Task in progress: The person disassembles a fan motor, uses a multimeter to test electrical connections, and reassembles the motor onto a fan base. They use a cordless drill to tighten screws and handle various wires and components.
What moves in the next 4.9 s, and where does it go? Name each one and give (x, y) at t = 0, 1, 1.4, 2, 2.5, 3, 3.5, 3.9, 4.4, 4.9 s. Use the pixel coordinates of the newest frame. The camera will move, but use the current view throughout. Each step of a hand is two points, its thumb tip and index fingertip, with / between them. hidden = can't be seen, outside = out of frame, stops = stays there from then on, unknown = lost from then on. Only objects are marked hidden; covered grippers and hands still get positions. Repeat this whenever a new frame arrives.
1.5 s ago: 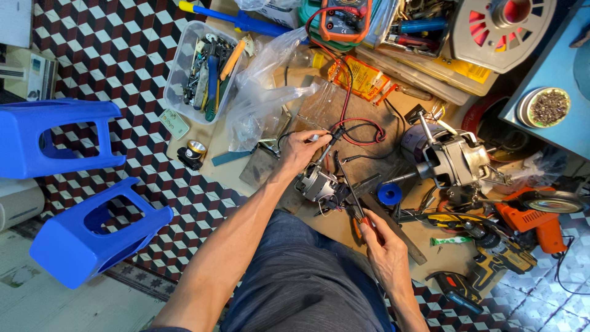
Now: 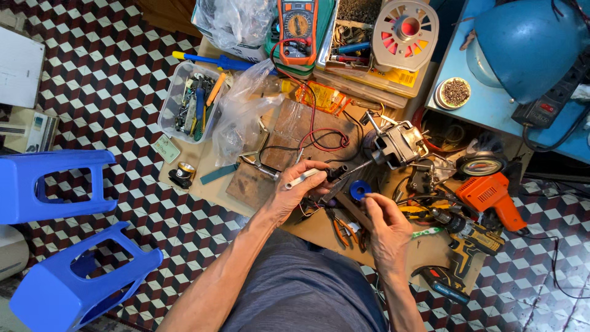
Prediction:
large silver fan motor with shaft and wires: (401, 145) (401, 145) (401, 145) (388, 140) (398, 141) (402, 148) (395, 157) (386, 162) (383, 165) (387, 168)
black plastic gearbox piece with link arm: (335, 173) (327, 189) (296, 161) (318, 129) (320, 125) (313, 118) (332, 121) (334, 127) (348, 142) (346, 137)
left hand: (323, 174)/(328, 168) (321, 195)/(325, 188) (284, 158)/(291, 157) (308, 119)/(315, 124) (311, 117)/(318, 119) (308, 115)/(314, 104) (326, 106)/(338, 112) (332, 113)/(341, 118) (349, 132)/(354, 130) (346, 145)/(348, 146)
right hand: (372, 203)/(368, 196) (343, 198)/(340, 192) (382, 173)/(409, 166) (366, 154)/(414, 124) (373, 150)/(423, 129) (380, 156)/(421, 133) (374, 171)/(417, 143) (366, 177)/(407, 146) (366, 179)/(404, 152) (367, 182)/(406, 154)

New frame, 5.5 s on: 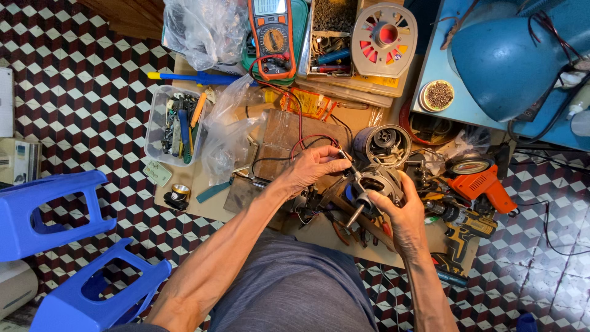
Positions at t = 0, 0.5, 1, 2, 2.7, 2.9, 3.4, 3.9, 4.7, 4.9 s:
black plastic gearbox piece with link arm: (344, 156) (347, 153) (351, 149) (358, 157) stops
left hand: (345, 165)/(348, 160) (352, 166)/(352, 159) (355, 159)/(351, 157) (356, 160)/(354, 160) (360, 156)/(352, 162) (359, 156)/(351, 162) (355, 156)/(353, 158) (354, 159)/(355, 158) (354, 162)/(359, 162) (355, 165)/(360, 167)
right hand: (373, 196)/(388, 171) (368, 203)/(404, 173) (367, 200)/(405, 172) (374, 200)/(400, 177) (369, 198)/(403, 176) (369, 198)/(404, 175) (366, 198)/(408, 174) stops

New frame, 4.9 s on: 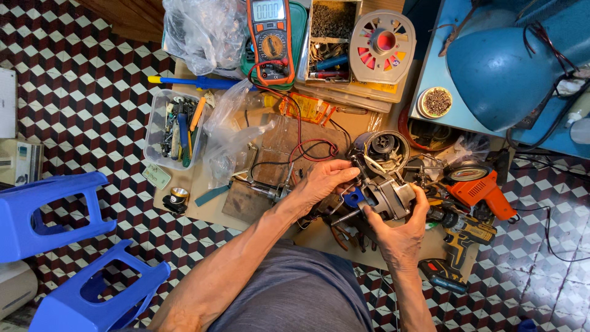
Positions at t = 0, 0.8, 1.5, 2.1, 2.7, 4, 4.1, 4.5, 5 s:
large silver fan motor with shaft and wires: (391, 198) (379, 202) (389, 202) (397, 201) (405, 204) (374, 203) (377, 202) (380, 207) (376, 253)
small gray fan motor with black capacitor: (285, 196) (285, 196) (285, 196) (284, 200) (284, 200) (143, 124) (149, 120) (154, 132) (154, 132)
black plastic gearbox piece with link arm: (360, 166) (348, 171) (362, 168) (375, 164) (381, 166) (348, 163) (352, 162) (355, 168) (352, 203)
left hand: (355, 171)/(360, 173) (328, 182)/(339, 180) (276, 201)/(273, 203) (294, 215)/(270, 173) (288, 215)/(274, 174) (164, 127)/(138, 142) (167, 121)/(148, 140) (184, 157)/(169, 146) (354, 223)/(363, 204)
right hand: (366, 208)/(412, 184) (356, 214)/(403, 190) (368, 214)/(414, 194) (375, 214)/(424, 194) (383, 217)/(428, 200) (352, 212)/(400, 192) (354, 211)/(402, 191) (356, 220)/(408, 201) (351, 262)/(406, 245)

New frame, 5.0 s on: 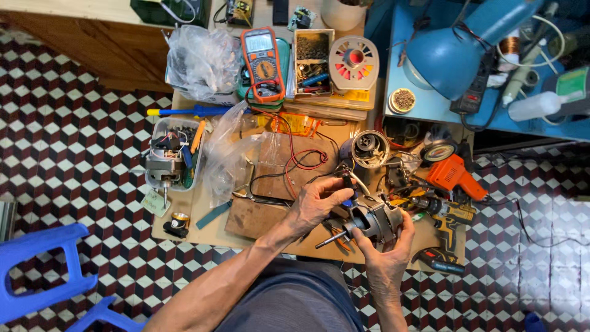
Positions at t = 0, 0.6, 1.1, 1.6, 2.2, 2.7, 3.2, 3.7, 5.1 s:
large silver fan motor with shaft and wires: (375, 219) outside outside outside outside outside outside (362, 280) (317, 98)
black plastic gearbox piece with link arm: (347, 180) (483, 321) outside outside outside outside outside (360, 233) (291, 74)
gray fan base with neck and push buttons: hidden outside outside outside outside outside (424, 317) (233, 227) (192, 113)
left hand: (351, 191)/(356, 180) outside/(477, 320) outside outside outside outside outside (206, 225)/(179, 208) (185, 130)/(195, 97)
right hand: (356, 231)/(397, 208) outside outside outside outside outside outside (358, 297)/(378, 264) (316, 104)/(331, 85)

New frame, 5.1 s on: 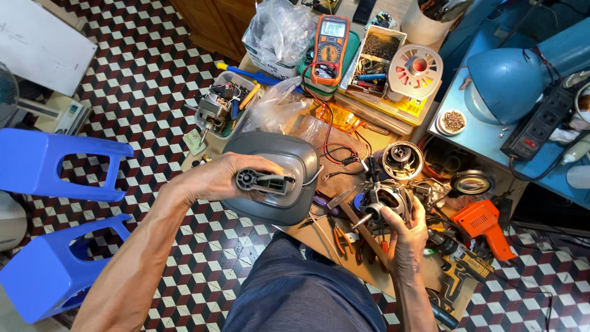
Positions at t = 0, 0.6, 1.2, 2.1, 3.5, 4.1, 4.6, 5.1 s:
large silver fan motor with shaft and wires: (389, 203) (391, 201) (406, 181) (386, 173) (388, 176) (388, 178) (387, 185) (438, 238)
black plastic gearbox piece with link arm: (373, 169) (376, 166) (390, 150) (372, 148) (374, 150) (374, 151) (376, 156) (441, 207)
gray fan base with neck and push buttons: (271, 177) (313, 190) (325, 195) (336, 221) stops
left hand: (262, 203)/(283, 177) (317, 234)/(333, 208) (319, 210)/(336, 185) (316, 156)/(315, 149) (315, 140)/(318, 148) (312, 135)/(314, 141) (334, 129)/(337, 133) (430, 144)/(429, 146)
right hand: (387, 212)/(408, 192) (386, 208)/(409, 191) (403, 185)/(425, 168) (382, 178)/(405, 166) (383, 180)/(404, 169) (382, 182)/(404, 172) (379, 185)/(406, 179) (439, 242)/(454, 237)

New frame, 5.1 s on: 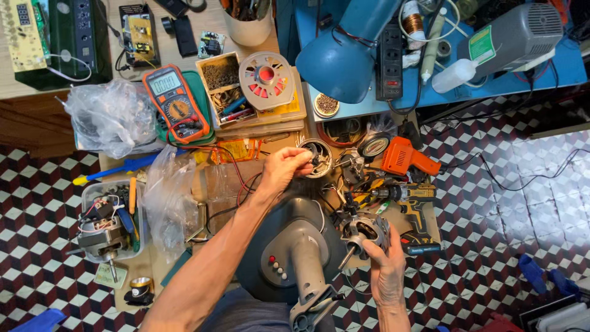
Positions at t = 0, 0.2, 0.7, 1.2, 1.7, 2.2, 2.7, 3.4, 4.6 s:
large silver fan motor with shaft and wires: (366, 234) (375, 236) (381, 236) (375, 223) (335, 210) (330, 212) (328, 210) (340, 214) (354, 214)
black plastic gearbox piece with link arm: (350, 205) (360, 206) (367, 206) (359, 196) (314, 187) (308, 191) (305, 190) (322, 187) (329, 193)
left hand: (305, 155)/(306, 154) (334, 144)/(334, 145) (344, 130)/(347, 131) (228, 161)/(237, 167) (235, 209)/(232, 206) (238, 203)/(234, 201) (251, 216)/(248, 212) (256, 213)/(257, 213) (282, 326)/(278, 319)
right hand: (367, 242)/(377, 218) (378, 245)/(386, 224) (385, 244)/(391, 226) (377, 233)/(382, 207) (336, 220)/(339, 195) (331, 221)/(335, 195) (328, 220)/(334, 193) (344, 224)/(346, 199) (361, 216)/(350, 201)

